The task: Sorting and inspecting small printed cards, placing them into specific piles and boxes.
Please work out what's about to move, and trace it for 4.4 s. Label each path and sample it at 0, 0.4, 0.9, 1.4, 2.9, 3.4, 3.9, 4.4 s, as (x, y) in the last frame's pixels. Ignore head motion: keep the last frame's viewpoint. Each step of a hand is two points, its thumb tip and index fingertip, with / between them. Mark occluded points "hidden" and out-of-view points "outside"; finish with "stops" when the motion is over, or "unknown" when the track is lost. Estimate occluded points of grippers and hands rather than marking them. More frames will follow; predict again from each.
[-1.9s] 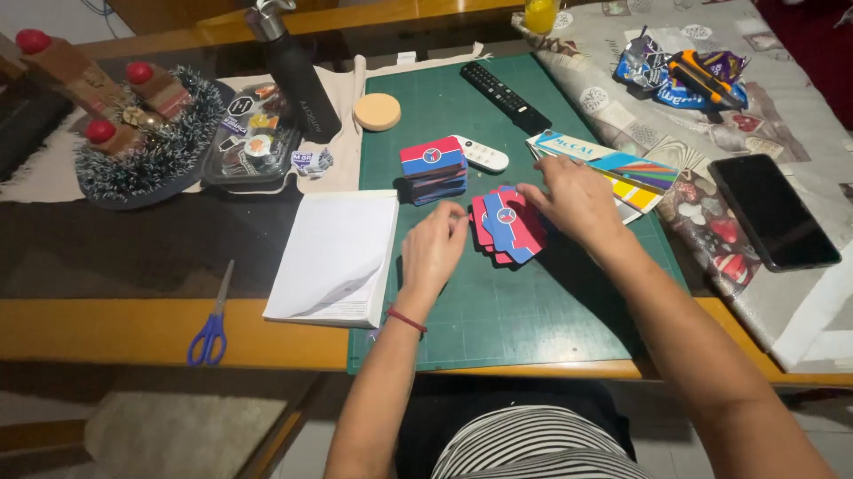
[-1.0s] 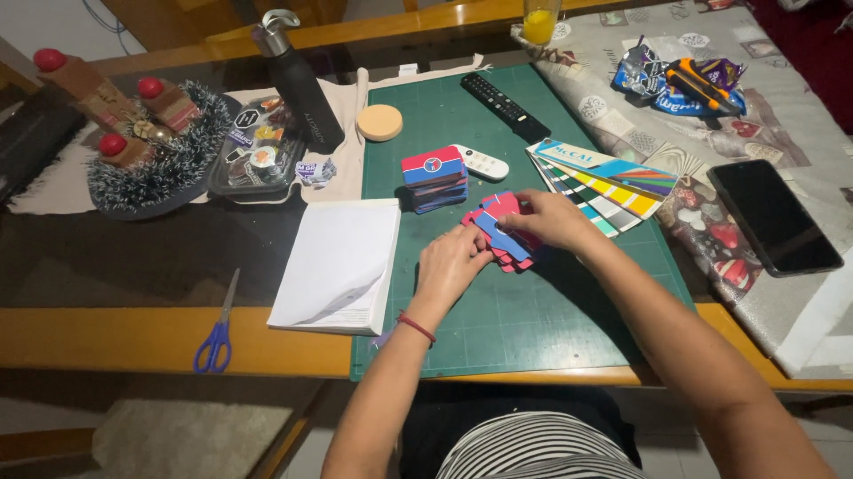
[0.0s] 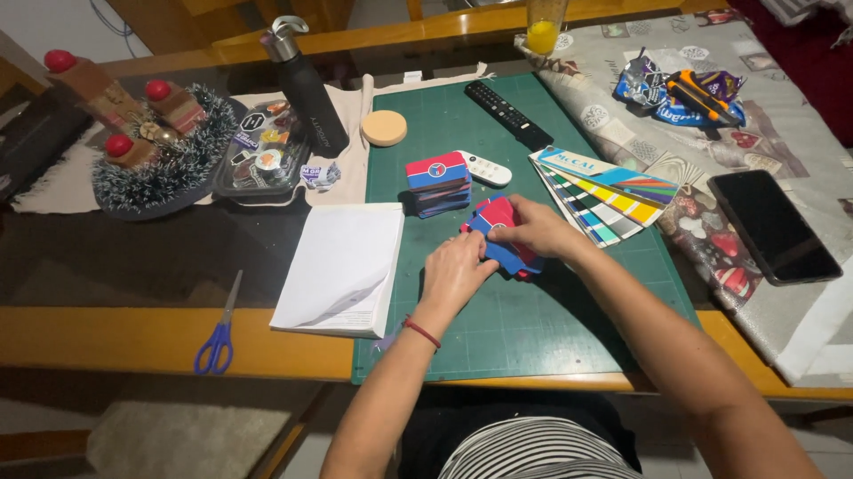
red and blue card pile: (505, 238) (490, 214) (485, 235) (478, 236) (486, 233) (488, 236) (479, 226) (477, 228)
left hand: (495, 264)/(478, 257) (460, 227)/(456, 208) (480, 221)/(479, 203) (488, 230)/(482, 210) (477, 255)/(479, 207) (477, 256)/(486, 213) (473, 243)/(473, 211) (473, 249)/(470, 208)
right hand: (485, 238)/(500, 218) (503, 236)/(496, 195) (491, 256)/(481, 216) (497, 255)/(494, 228) (490, 234)/(486, 201) (488, 212)/(483, 191) (483, 238)/(480, 199) (488, 244)/(480, 214)

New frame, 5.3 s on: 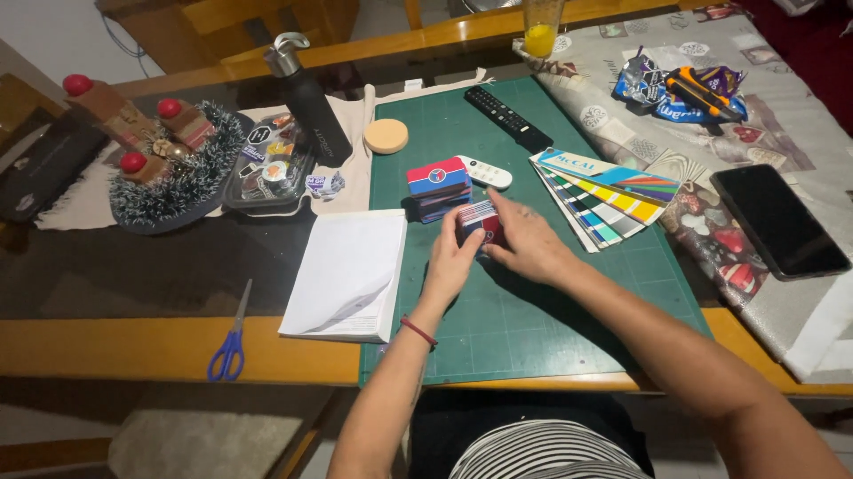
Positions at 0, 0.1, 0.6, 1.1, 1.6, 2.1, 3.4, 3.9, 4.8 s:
left hand: (481, 233)/(468, 207) (480, 233)/(468, 206) (477, 253)/(463, 206) (477, 249)/(459, 206) (483, 238)/(483, 207) (484, 243)/(482, 216) (482, 248)/(476, 220) (484, 236)/(467, 212) (478, 248)/(460, 212)
right hand: (488, 249)/(488, 191) (492, 246)/(480, 185) (487, 244)/(465, 204) (488, 249)/(458, 209) (493, 235)/(492, 210) (499, 244)/(487, 208) (497, 241)/(485, 212) (490, 226)/(483, 194) (482, 233)/(486, 198)

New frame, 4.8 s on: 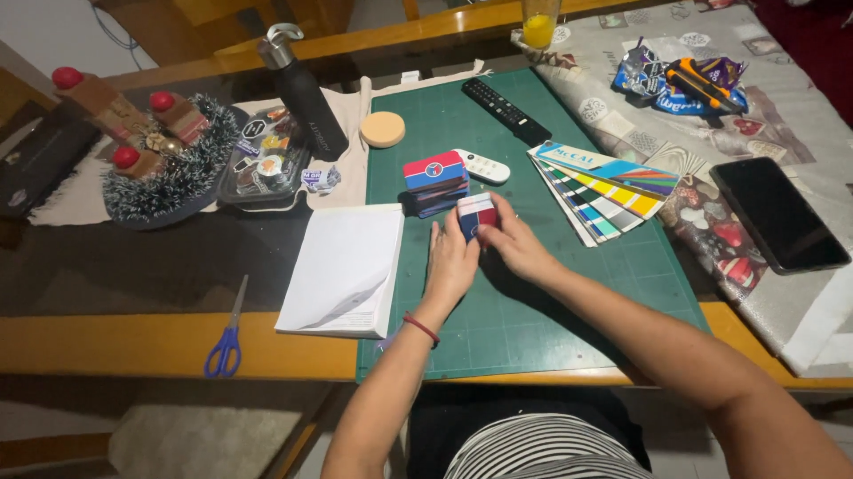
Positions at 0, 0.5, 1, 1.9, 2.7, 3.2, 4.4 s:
red and blue card pile: (477, 216) (475, 216) (488, 210) (499, 215) stops
red and blue card stack: (435, 174) (435, 174) (435, 174) (435, 174) (433, 169) (423, 178) (490, 250)
left hand: (476, 242)/(458, 206) (478, 245)/(454, 205) (505, 238)/(468, 202) (414, 198)/(387, 181) (409, 187)/(402, 182) (405, 187)/(397, 183) (500, 276)/(500, 224)
right hand: (480, 227)/(485, 192) (479, 229)/(482, 190) (498, 213)/(482, 182) (488, 167)/(484, 146) (443, 164)/(463, 146) (436, 175)/(447, 151) (503, 295)/(497, 234)

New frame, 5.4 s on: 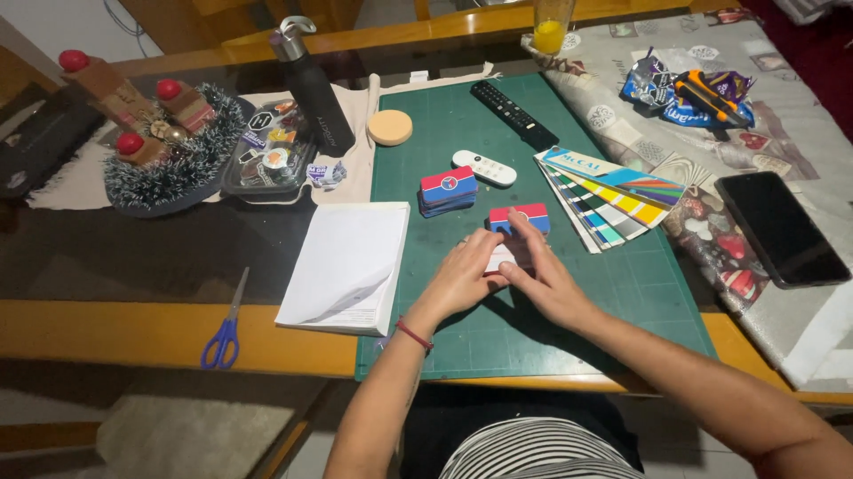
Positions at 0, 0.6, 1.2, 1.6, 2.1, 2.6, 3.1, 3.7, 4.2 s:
left hand: (507, 287)/(506, 244) (513, 278)/(500, 226) (514, 288)/(503, 219) (514, 287)/(502, 218) (515, 281)/(505, 234) (526, 279)/(508, 234) (516, 285)/(507, 233) (492, 282)/(499, 233) (497, 290)/(496, 236)
right hand: (501, 269)/(507, 217) (513, 270)/(513, 217) (504, 271)/(506, 222) (502, 265)/(502, 225) (503, 270)/(504, 223) (511, 254)/(528, 205) (505, 269)/(506, 223) (521, 269)/(522, 233) (504, 289)/(497, 237)

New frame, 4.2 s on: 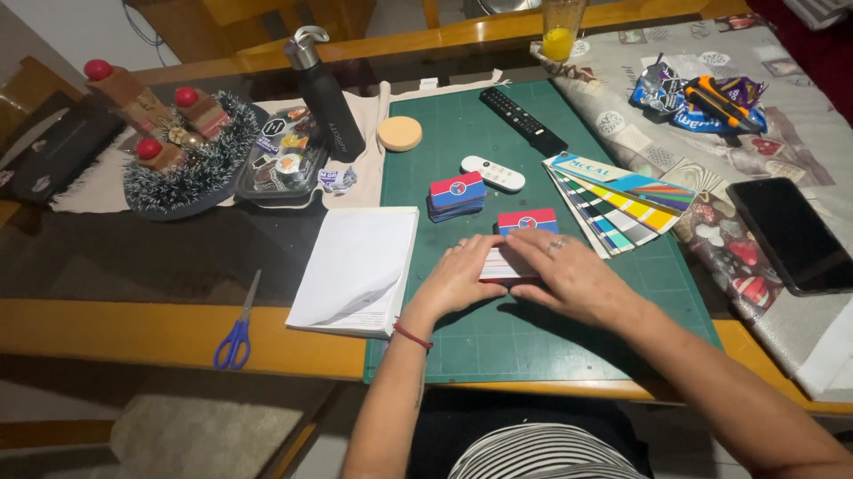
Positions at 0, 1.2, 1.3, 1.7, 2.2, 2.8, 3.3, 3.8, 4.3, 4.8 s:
red and blue card stack: (507, 263) (520, 256) (520, 257) (520, 257) (515, 251) (513, 233) (521, 192) (523, 209) stops
left hand: (506, 295)/(505, 241) (527, 287)/(517, 233) (532, 284)/(519, 232) (536, 280)/(517, 234) (525, 250)/(512, 233) (500, 232)/(490, 219) (496, 190)/(495, 198) (503, 204)/(502, 218) (495, 207)/(483, 213) (506, 218)/(485, 216)
right hand: (512, 293)/(506, 242) (519, 289)/(524, 233) (521, 289)/(524, 233) (522, 290)/(524, 224) (518, 275)/(526, 233) (529, 234)/(539, 207) (535, 183)/(546, 176) (538, 195)/(548, 203) (540, 192)/(556, 196) (538, 181)/(550, 194)

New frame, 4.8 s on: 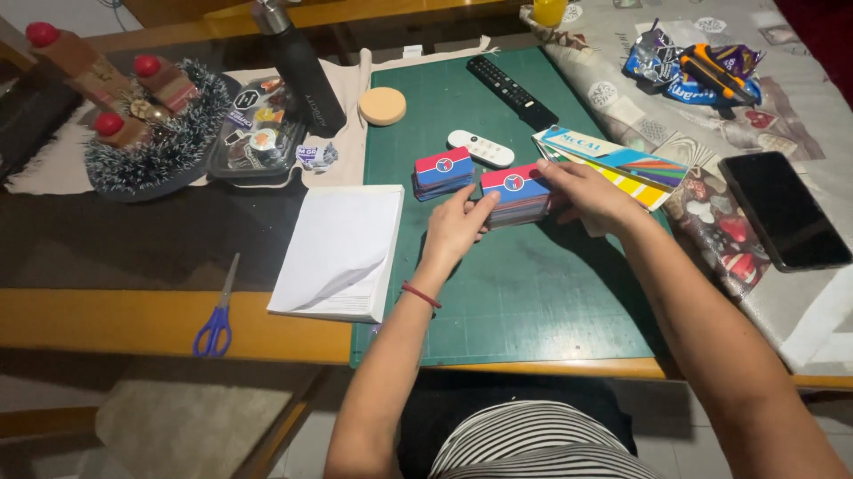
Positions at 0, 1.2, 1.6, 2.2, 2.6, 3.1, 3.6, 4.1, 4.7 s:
red and blue card pile: (516, 210) (502, 196) (499, 192) (491, 202) (498, 198) (498, 199) (504, 198) (498, 203) (499, 184)
red and blue card stack: (514, 189) (499, 205) (500, 201) (495, 215) (493, 210) (496, 210) (501, 207) (497, 213) (500, 192)
left hand: (497, 196)/(474, 193) (511, 229)/(478, 178) (505, 232)/(478, 163) (499, 240)/(484, 174) (501, 237)/(485, 176) (501, 235)/(488, 176) (505, 232)/(492, 166) (489, 243)/(463, 173) (505, 220)/(478, 180)
right hand: (530, 155)/(542, 169) (509, 204)/(513, 161) (516, 220)/(509, 163) (491, 244)/(493, 178) (492, 212)/(499, 163) (490, 227)/(499, 159) (507, 231)/(501, 167) (521, 237)/(515, 166) (512, 199)/(518, 162)

